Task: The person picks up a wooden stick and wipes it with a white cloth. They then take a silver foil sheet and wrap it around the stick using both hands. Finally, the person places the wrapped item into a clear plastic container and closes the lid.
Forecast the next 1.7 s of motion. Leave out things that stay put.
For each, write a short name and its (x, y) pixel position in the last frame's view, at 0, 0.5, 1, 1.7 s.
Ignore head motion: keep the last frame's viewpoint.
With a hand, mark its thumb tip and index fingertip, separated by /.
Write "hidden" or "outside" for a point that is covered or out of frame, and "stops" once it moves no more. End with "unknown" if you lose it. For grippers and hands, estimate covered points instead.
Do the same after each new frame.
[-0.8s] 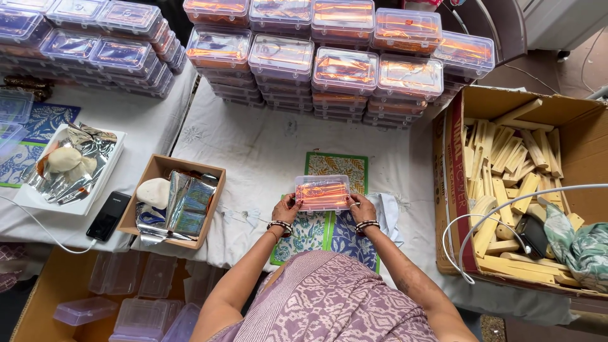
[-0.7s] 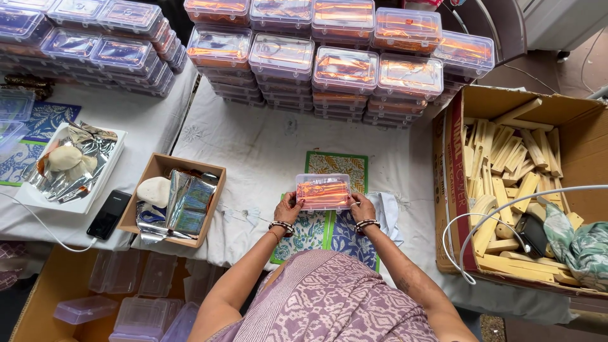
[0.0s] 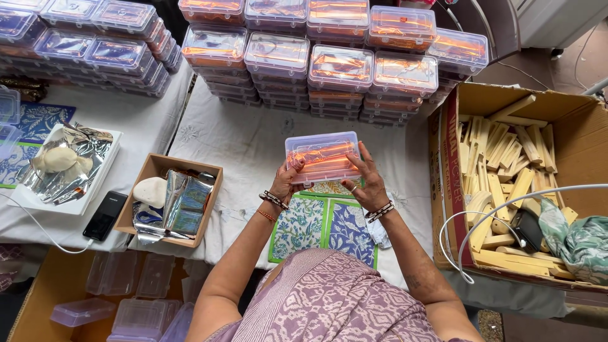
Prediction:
clear plastic container with orange foil-wrapped contents: (324, 158) (323, 163) (359, 144) (502, 45)
left hand: (301, 161)/(303, 156) (302, 168)/(303, 161) (322, 175)/(316, 160) (309, 219)/(304, 186)
right hand: (345, 180)/(351, 152) (340, 187)/(350, 160) (393, 150)/(392, 140) (531, 51)/(531, 53)

